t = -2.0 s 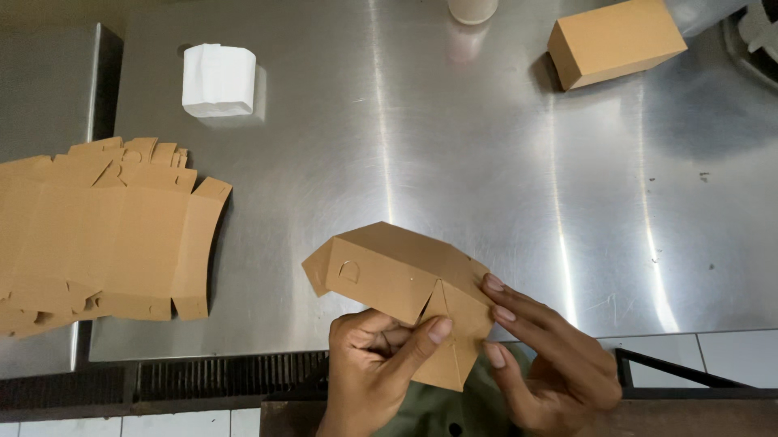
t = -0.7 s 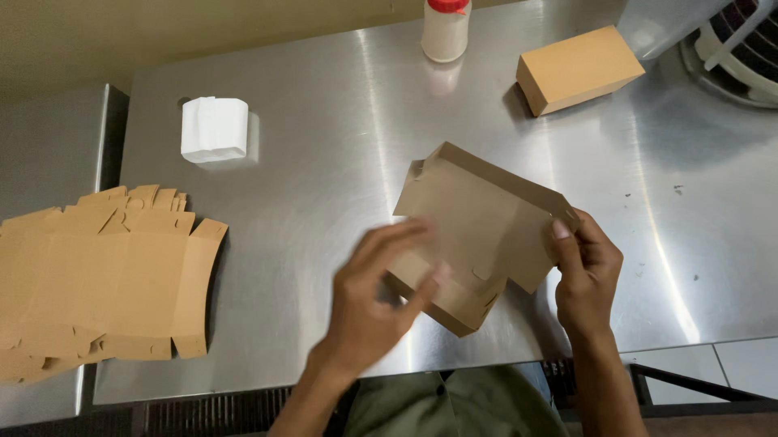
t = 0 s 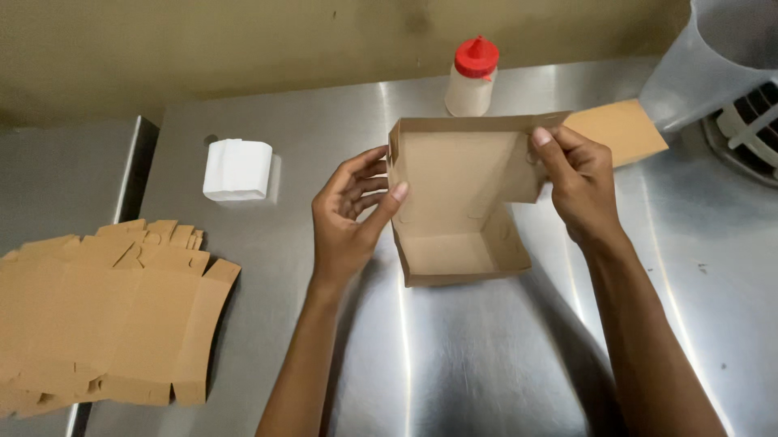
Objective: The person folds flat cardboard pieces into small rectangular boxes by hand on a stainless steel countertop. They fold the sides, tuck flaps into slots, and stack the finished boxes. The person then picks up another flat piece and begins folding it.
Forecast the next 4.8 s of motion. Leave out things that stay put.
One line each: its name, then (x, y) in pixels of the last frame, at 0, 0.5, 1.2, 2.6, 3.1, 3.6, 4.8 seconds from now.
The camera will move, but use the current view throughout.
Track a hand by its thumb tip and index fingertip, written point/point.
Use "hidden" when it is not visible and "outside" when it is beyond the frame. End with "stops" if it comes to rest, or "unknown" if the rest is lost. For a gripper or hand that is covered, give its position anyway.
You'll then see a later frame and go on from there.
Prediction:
brown cardboard box: (462, 198) (449, 165) (500, 182) (543, 202) (546, 207) (540, 205) (533, 205)
left hand: (402, 187)/(380, 149) (437, 175)/(425, 154) (477, 168)/(489, 161) (501, 197)/(510, 184) (497, 189)/(504, 186) (494, 186)/(501, 187) (509, 224)/(496, 151)
right hand: (543, 132)/(529, 150) (483, 168)/(470, 165) (520, 193)/(525, 189) (518, 218)/(509, 235) (526, 217)/(521, 220) (519, 218)/(513, 229) (506, 225)/(504, 229)

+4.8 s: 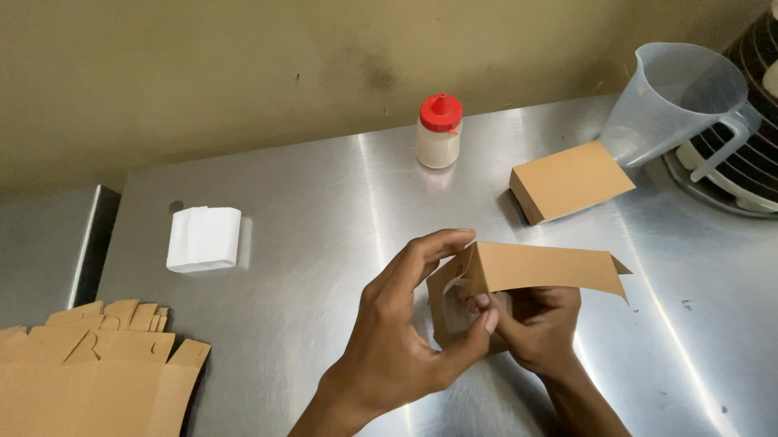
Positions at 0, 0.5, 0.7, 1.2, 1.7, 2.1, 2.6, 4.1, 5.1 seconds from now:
brown cardboard box: (511, 279) (513, 293) (513, 294) (514, 295) (513, 294) (516, 297) (517, 286) (512, 291) (500, 326)
left hand: (487, 314)/(466, 237) (439, 306)/(460, 249) (434, 303)/(462, 244) (429, 299)/(462, 246) (428, 298)/(461, 245) (427, 297)/(464, 247) (441, 274)/(442, 253) (436, 264)/(440, 254) (465, 322)/(495, 300)
right hand: (486, 292)/(484, 296) (462, 307)/(478, 321) (459, 305)/(472, 316) (452, 282)/(460, 288) (450, 292)/(453, 297) (450, 296)/(449, 298) (461, 275)/(471, 303) (459, 281)/(462, 304) (452, 331)/(445, 302)

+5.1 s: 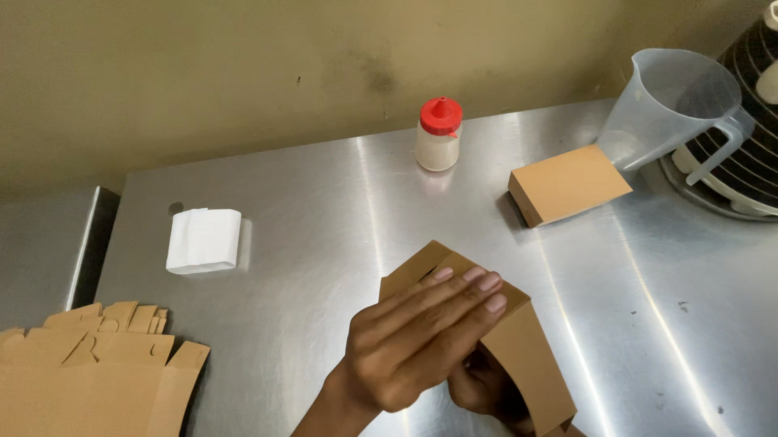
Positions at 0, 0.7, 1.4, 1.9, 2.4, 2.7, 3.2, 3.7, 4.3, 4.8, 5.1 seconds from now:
brown cardboard box: (501, 325) (453, 277) (394, 305) (387, 313) (391, 283) (394, 281) (400, 263) (415, 251) (423, 247) stops
left hand: (468, 320)/(497, 298) (387, 230)/(394, 220) (362, 238)/(360, 227) (367, 248)/(365, 241) (330, 233)/(332, 236) (333, 238)/(343, 228) (352, 257)/(303, 203) (442, 250)/(438, 249) (450, 246)/(451, 242) (464, 252)/(459, 249) (466, 250)/(462, 241)
right hand: (453, 331)/(445, 303) (409, 341)/(396, 333) (450, 300)/(453, 231) (450, 280)/(429, 254) (449, 268)/(445, 228) (461, 269)/(458, 227) (477, 261)/(484, 247) (491, 253)/(483, 249) (489, 248)/(481, 245) (489, 245)/(478, 244) (481, 246)/(476, 238)

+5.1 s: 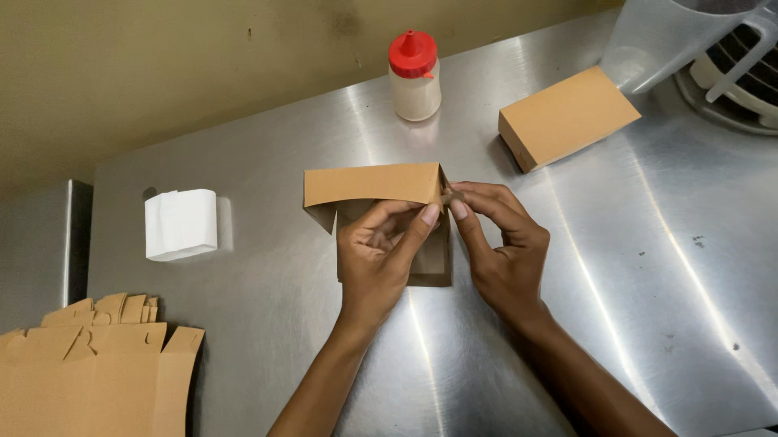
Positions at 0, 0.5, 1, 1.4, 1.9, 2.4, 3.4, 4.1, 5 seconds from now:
brown cardboard box: (389, 212) (385, 225) (373, 220) (376, 206) (381, 208) (350, 233) (344, 237) (327, 245) (363, 229)
left hand: (436, 208)/(434, 199) (442, 214)/(430, 192) (436, 214)/(415, 187) (430, 216)/(427, 202) (415, 227)/(405, 207) (387, 261)/(370, 245) (373, 261)/(371, 264) (288, 249)/(288, 234) (303, 250)/(310, 251)
right hand: (455, 202)/(449, 193) (450, 208)/(451, 197) (439, 223)/(432, 203) (436, 230)/(425, 203) (425, 227)/(437, 189) (400, 265)/(405, 230) (392, 281)/(393, 235) (379, 305)/(375, 237) (419, 251)/(395, 221)

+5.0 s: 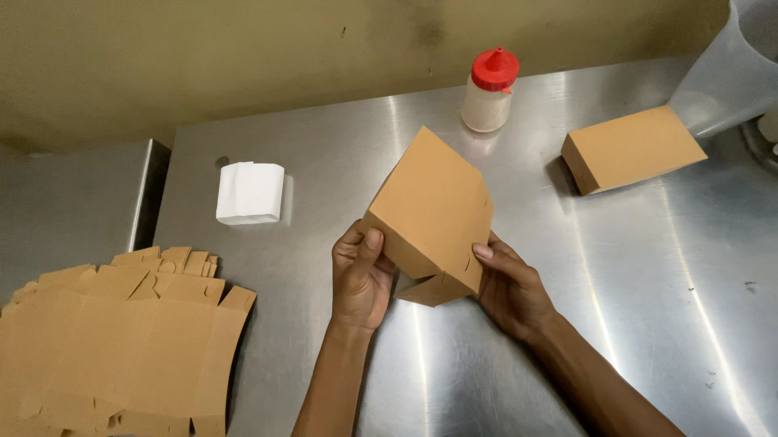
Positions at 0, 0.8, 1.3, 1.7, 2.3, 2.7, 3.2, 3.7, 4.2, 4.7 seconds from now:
brown cardboard box: (432, 218) (443, 211) (451, 203) (461, 196) (407, 208) (450, 206) (451, 204) (431, 218) (423, 221) (417, 221)
left hand: (378, 228)/(382, 230) (400, 235)/(401, 235) (419, 252)/(412, 244) (411, 255)/(396, 221) (457, 256)/(445, 241) (478, 290)/(406, 191) (453, 289)/(371, 183) (455, 292)/(357, 181) (460, 293)/(371, 193) (453, 285)/(377, 190)
right hand: (481, 247)/(455, 218) (502, 228)/(468, 220) (506, 227)/(477, 209) (511, 234)/(512, 179) (440, 286)/(505, 195) (475, 245)/(521, 179) (486, 248)/(526, 180) (472, 268)/(495, 197) (465, 279)/(481, 215) (458, 281)/(466, 217)

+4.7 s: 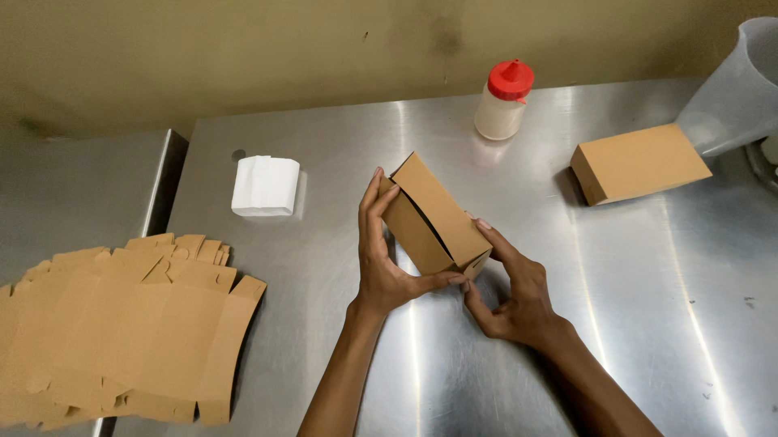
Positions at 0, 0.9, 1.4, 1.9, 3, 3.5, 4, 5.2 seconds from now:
brown cardboard box: (434, 218) (442, 216) (447, 219) (454, 215) (433, 220) (442, 217) (449, 213) (434, 219)
left hand: (467, 282)/(398, 187) (475, 283)/(433, 219) (473, 291)/(430, 218) (464, 301)/(402, 210) (450, 282)/(410, 198) (465, 267)/(453, 245) (448, 279)/(433, 255) (451, 304)/(407, 235)
right hand: (469, 279)/(483, 217) (470, 280)/(502, 220) (478, 273)/(515, 208) (494, 270)/(532, 204) (462, 291)/(489, 237) (472, 287)/(504, 225) (479, 282)/(517, 217) (465, 297)/(496, 248)

